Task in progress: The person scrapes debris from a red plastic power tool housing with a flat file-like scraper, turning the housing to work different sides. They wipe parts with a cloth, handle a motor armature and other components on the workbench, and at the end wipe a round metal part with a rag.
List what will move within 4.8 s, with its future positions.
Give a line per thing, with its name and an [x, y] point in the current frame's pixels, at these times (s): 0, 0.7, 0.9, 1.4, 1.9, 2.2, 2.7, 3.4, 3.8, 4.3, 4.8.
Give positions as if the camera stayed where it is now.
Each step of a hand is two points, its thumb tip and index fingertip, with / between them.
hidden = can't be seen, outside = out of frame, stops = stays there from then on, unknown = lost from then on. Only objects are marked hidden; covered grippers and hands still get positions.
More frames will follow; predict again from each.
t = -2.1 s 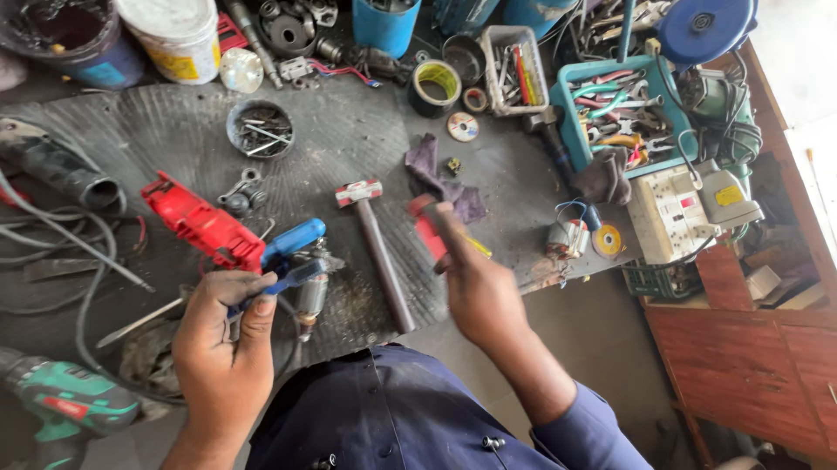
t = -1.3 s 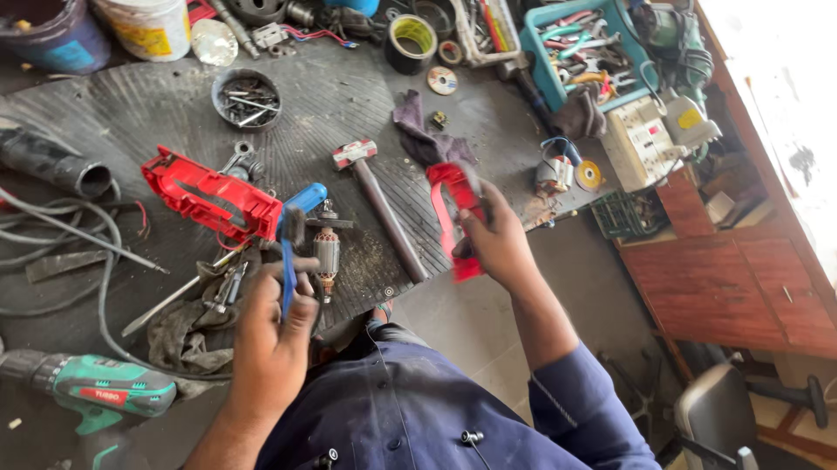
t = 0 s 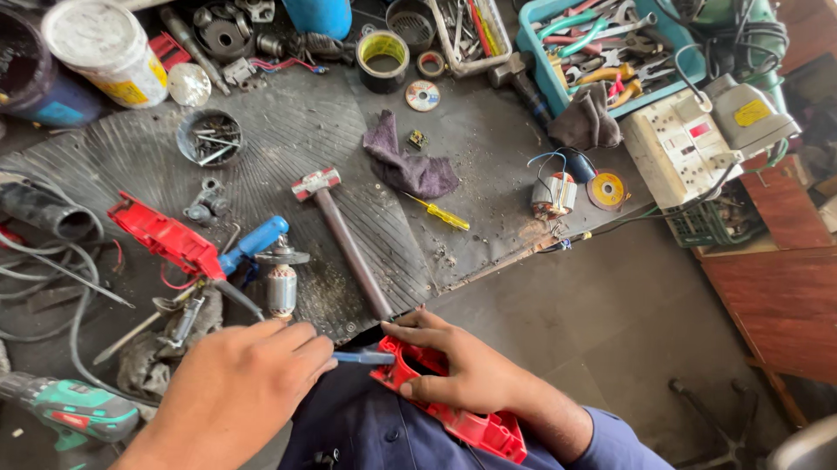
red plastic housing half: [445, 402] [481, 375] [482, 378] [509, 375] [505, 355] [468, 309] [477, 306] [468, 313] [468, 313] [458, 325] [463, 324]
blue toothbrush-like scraper: [351, 358] [395, 353] [409, 357] [446, 238] [422, 245] [407, 250] [380, 258] [391, 273] [351, 274] [392, 251] [402, 276]
left hand: [319, 371]/[315, 362] [355, 375]/[354, 363] [372, 367]/[367, 359] [436, 319]/[424, 311] [425, 283]/[416, 277] [380, 195]/[374, 194] [371, 268]/[357, 253] [374, 287]/[368, 277] [335, 289]/[332, 280] [372, 275]/[368, 262] [388, 281]/[372, 269]
right hand: [407, 391]/[386, 324] [441, 370]/[409, 316] [442, 382]/[406, 325] [446, 352]/[427, 308] [436, 322]/[424, 275] [438, 306]/[432, 243] [450, 280]/[444, 223] [436, 293]/[441, 226] [437, 293]/[442, 230] [428, 307]/[429, 242] [435, 305]/[432, 249]

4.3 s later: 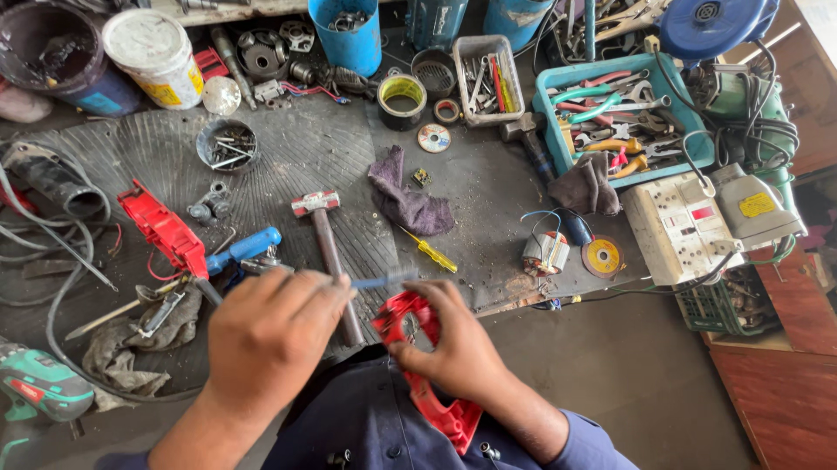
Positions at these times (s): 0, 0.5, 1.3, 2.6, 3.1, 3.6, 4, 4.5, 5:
red plastic housing half: [425, 369] [432, 370] [436, 358] [423, 355] [404, 345] [349, 390] [338, 412] [329, 421] [341, 416]
blue toothbrush-like scraper: [366, 283] [376, 310] [351, 311] [383, 317] [328, 366] [274, 396] [238, 358] [274, 390] [251, 354]
left hand: [341, 304]/[340, 290] [361, 312]/[348, 298] [333, 307]/[319, 294] [358, 345]/[351, 344] [315, 382]/[302, 364] [260, 407]/[249, 388] [229, 373]/[219, 360] [247, 392]/[235, 375] [239, 368]/[228, 354]
right hand: [398, 346]/[412, 280] [406, 345]/[415, 287] [411, 332]/[421, 280] [404, 344]/[421, 265] [404, 314]/[428, 258] [352, 339]/[384, 293] [347, 351]/[374, 315] [347, 346]/[363, 321] [352, 347]/[374, 319]

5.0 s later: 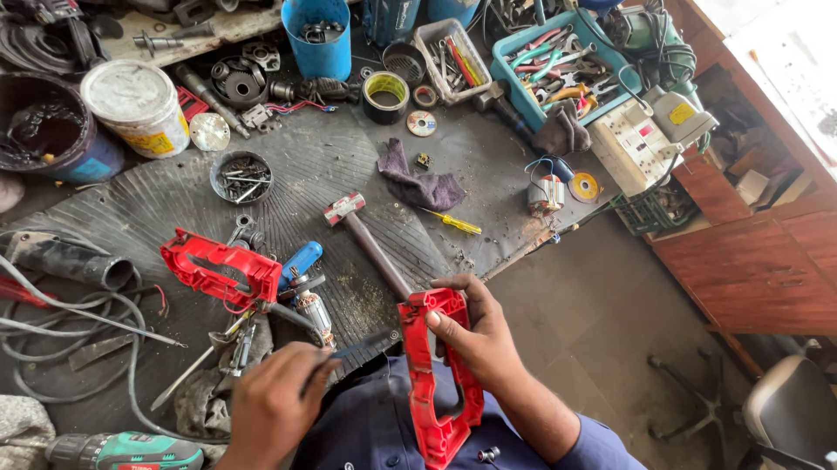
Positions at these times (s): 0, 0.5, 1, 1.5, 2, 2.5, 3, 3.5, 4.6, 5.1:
red plastic housing half: [439, 375] [449, 361] [456, 355] [476, 333] [503, 304] [504, 311] [510, 314] [512, 310] [498, 283] [487, 264]
blue toothbrush-like scraper: [347, 351] [397, 355] [399, 328] [418, 308] [435, 290] [488, 324] [504, 335] [433, 286] [490, 302] [412, 269]
left hand: [340, 367]/[328, 357] [377, 370]/[364, 360] [375, 351]/[365, 340] [403, 342]/[389, 337] [403, 327]/[387, 324] [444, 361]/[430, 347] [451, 372]/[440, 359] [399, 330]/[385, 329] [458, 315]/[446, 313] [361, 304]/[326, 283]
right hand: [429, 316]/[433, 289] [444, 301]/[446, 275] [448, 297]/[447, 271] [464, 278]/[457, 258] [501, 233]/[463, 227] [499, 239]/[462, 238] [502, 245]/[467, 241] [509, 236]/[476, 229] [517, 225]/[488, 212] [490, 219]/[475, 214]

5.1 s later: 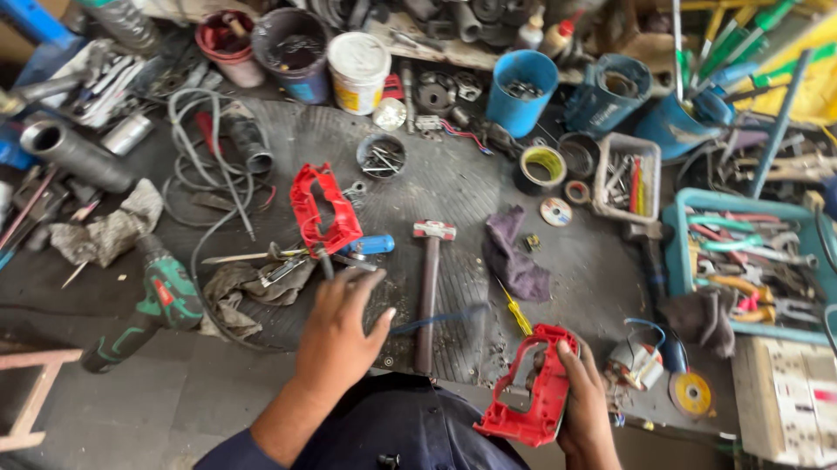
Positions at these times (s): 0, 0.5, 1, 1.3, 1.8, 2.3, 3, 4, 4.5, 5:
red plastic housing half: [530, 385] [463, 306] [402, 287] [389, 291] stops
blue toothbrush-like scraper: [438, 319] [426, 342] stops
red housing half with grey power cord: [324, 209] [324, 209] [273, 190] [309, 180] [330, 188] [249, 125] [363, 289] outside outside outside
long red-handled screwdriver: [209, 137] [209, 137] [209, 137] [209, 137] [209, 137] [124, 61] hidden outside outside outside
left hand: [389, 319]/[376, 279] [324, 338]/[314, 315] [169, 185]/[146, 195] [192, 128]/[184, 97] [219, 133]/[159, 84] [116, 46]/outside [253, 234]/[299, 124] outside outside outside
right hand: [563, 346]/[553, 330] [511, 284]/[493, 267] [408, 297]/[452, 247] [359, 306]/[395, 257] [301, 286]/[323, 240] [268, 182]/[281, 148] [318, 354]/[355, 314] outside outside outside

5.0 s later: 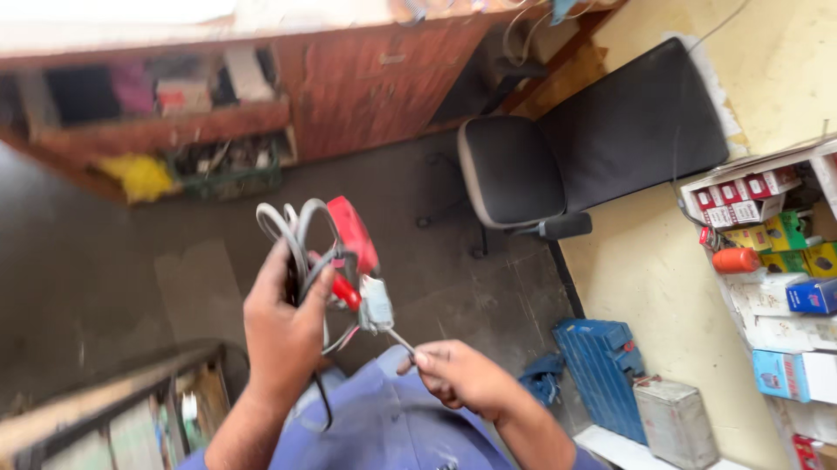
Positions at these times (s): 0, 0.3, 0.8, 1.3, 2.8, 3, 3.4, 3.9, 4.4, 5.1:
red housing half with grey power cord: [353, 235] [362, 136] outside outside hidden hidden hidden hidden hidden hidden
long red-handled screwdriver: [366, 311] [401, 257] [491, 79] [471, 24] [404, 384] outside outside outside outside outside
left hand: [330, 268]/[302, 230] [339, 123]/[321, 91] outside [397, 20]/[404, 8] [414, 418]/[397, 415] outside outside outside outside outside
right hand: [417, 355]/[405, 365] [459, 286]/[451, 287] [505, 125]/[494, 128] [489, 54]/[482, 59] [411, 356]/[399, 350] outside outside outside outside outside

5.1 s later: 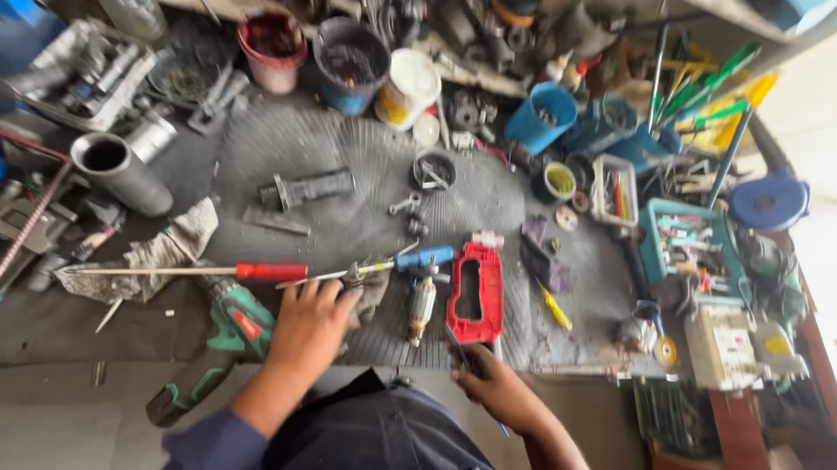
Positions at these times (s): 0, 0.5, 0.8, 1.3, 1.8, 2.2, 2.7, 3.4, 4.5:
blue toothbrush-like scraper: [473, 372] [395, 400] [412, 352] [341, 301] [368, 319] [511, 321] [576, 299] [665, 322] [665, 322]
dirty grey-green rag: [362, 294] [400, 349] [318, 242] [287, 248] stops
motor armature with round fan: [421, 303] [421, 303] [421, 303] [421, 303] [451, 341] [523, 347] [613, 354] [618, 364] hidden
purple rag: [544, 258] [544, 258] [544, 258] [544, 258] [544, 258] [544, 258] [544, 258] [669, 327] [649, 359]
left hand: [352, 317]/[356, 292] [406, 364]/[396, 341] [307, 280]/[285, 244] [348, 330]/[352, 321] [414, 351]/[393, 325] [539, 370]/[525, 337] [549, 308]/[548, 287] [675, 364]/[676, 327] [662, 364]/[658, 343]
right hand: [457, 374]/[456, 358] [399, 374]/[400, 377] [423, 350]/[417, 338] [404, 310]/[460, 276] [430, 361]/[438, 334] [501, 362]/[512, 338] [601, 364]/[600, 351] [612, 374]/[600, 359] [595, 393]/[588, 371]

